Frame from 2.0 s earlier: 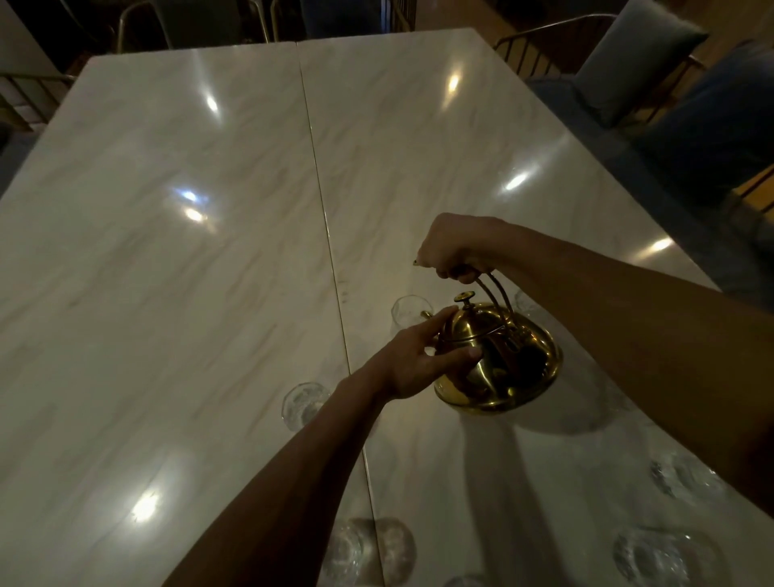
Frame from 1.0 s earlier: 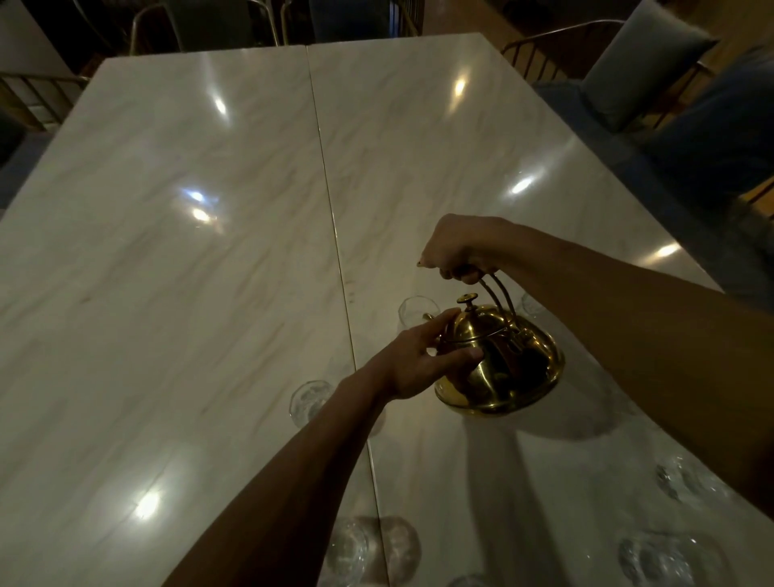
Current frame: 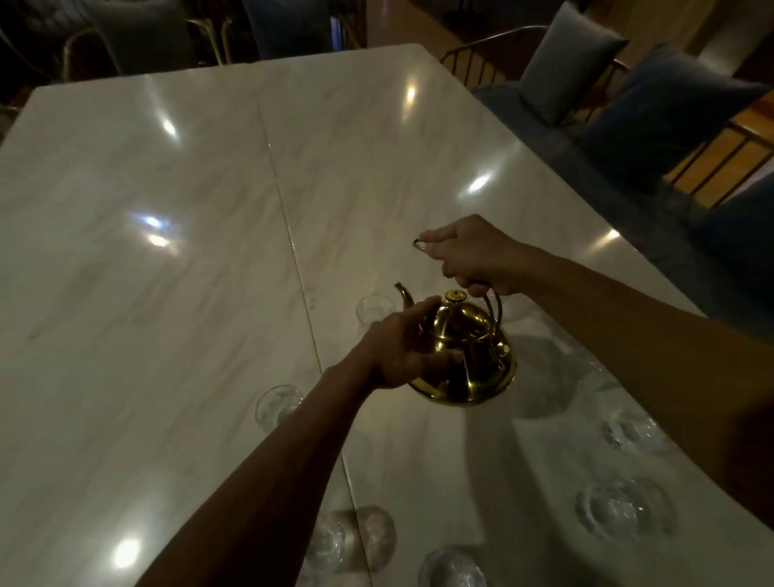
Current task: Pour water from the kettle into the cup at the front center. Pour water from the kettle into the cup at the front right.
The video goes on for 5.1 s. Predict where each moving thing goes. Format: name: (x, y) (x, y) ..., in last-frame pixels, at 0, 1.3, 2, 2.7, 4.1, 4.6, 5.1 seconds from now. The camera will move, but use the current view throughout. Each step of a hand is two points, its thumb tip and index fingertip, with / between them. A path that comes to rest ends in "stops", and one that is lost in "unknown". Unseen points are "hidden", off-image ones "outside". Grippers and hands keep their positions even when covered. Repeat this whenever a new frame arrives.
gold metal kettle: (462, 351) (554, 342) (554, 337) (554, 335) (557, 327) stops
left hand: (460, 354)/(442, 298) (540, 382)/(541, 292) (531, 374)/(539, 296) (527, 374)/(536, 296) (534, 365)/(536, 289) stops
right hand: (431, 246)/(422, 234) (535, 240)/(527, 239) (537, 239)/(524, 242) (531, 236)/(523, 242) (523, 235)/(516, 239) (522, 232)/(515, 239) (530, 232)/(522, 237)

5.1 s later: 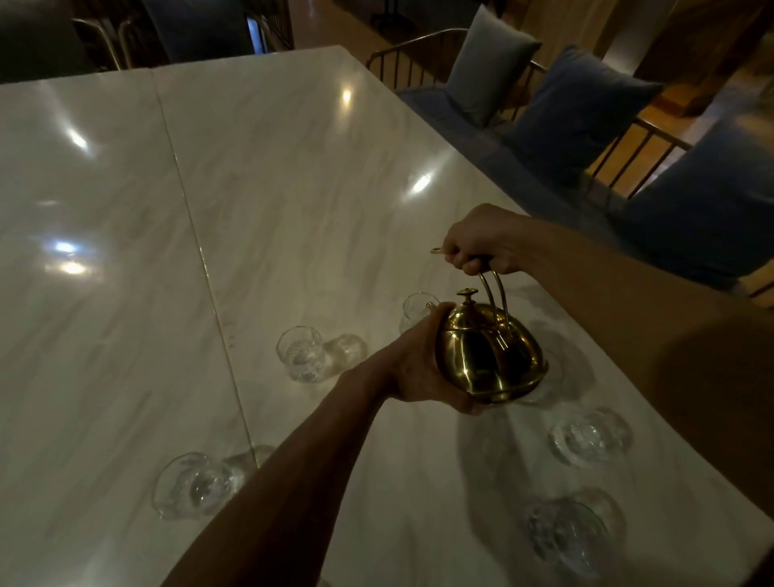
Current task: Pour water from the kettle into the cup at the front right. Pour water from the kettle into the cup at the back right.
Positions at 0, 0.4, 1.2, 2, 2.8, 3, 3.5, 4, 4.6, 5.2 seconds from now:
gold metal kettle: (489, 353) (492, 364) (554, 495) outside (734, 416) (724, 411) (714, 409) (714, 412) (713, 410) (710, 402)
left hand: (471, 398)/(468, 309) (475, 418)/(475, 306) (522, 574)/(522, 365) (760, 488)/(719, 402) (677, 421)/(649, 362) (670, 417)/(638, 364) (666, 416)/(629, 365) (665, 417)/(631, 368) (663, 417)/(629, 379) (661, 412)/(632, 377)
right hand: (451, 250)/(443, 256) (482, 249)/(473, 248) (576, 330)/(571, 344) (740, 351)/(721, 366) (623, 330)/(619, 336) (608, 338)/(609, 341) (586, 346)/(609, 351) (583, 349)/(610, 352) stops

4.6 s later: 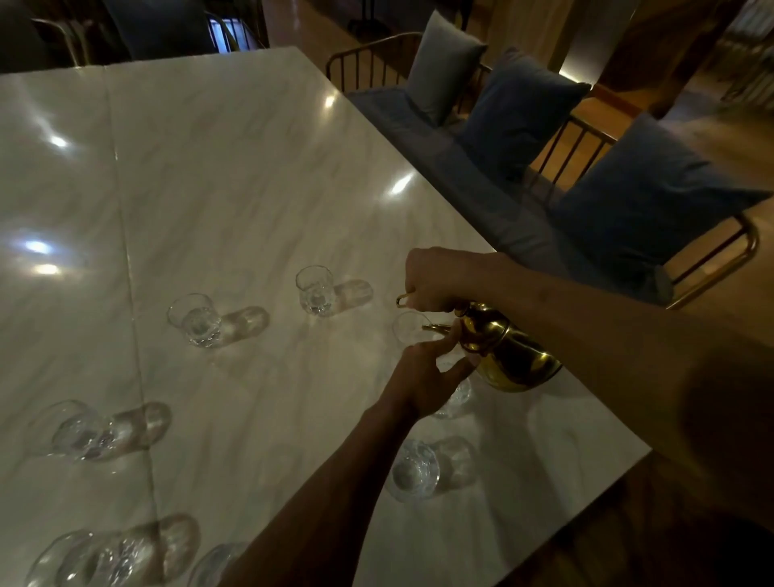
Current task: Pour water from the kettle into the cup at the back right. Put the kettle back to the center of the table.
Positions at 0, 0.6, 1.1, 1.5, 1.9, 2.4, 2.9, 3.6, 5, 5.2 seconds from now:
gold metal kettle: (508, 345) (506, 339) (506, 335) (506, 333) (507, 334) (507, 333) (510, 333) (520, 343) (262, 417) (261, 428)
left hand: (473, 354)/(460, 327) (473, 351)/(464, 326) (472, 347)/(463, 325) (472, 344)/(463, 321) (475, 345)/(465, 323) (475, 346)/(466, 322) (476, 346)/(468, 324) (477, 348)/(469, 310) (267, 434)/(257, 364) (264, 444)/(253, 377)
right hand: (407, 299)/(421, 296) (406, 299)/(418, 294) (409, 297)/(419, 293) (410, 294)/(420, 289) (414, 294)/(423, 289) (416, 293)/(421, 289) (413, 296)/(419, 288) (423, 287)/(437, 286) (223, 325)/(223, 351) (227, 349)/(228, 372)

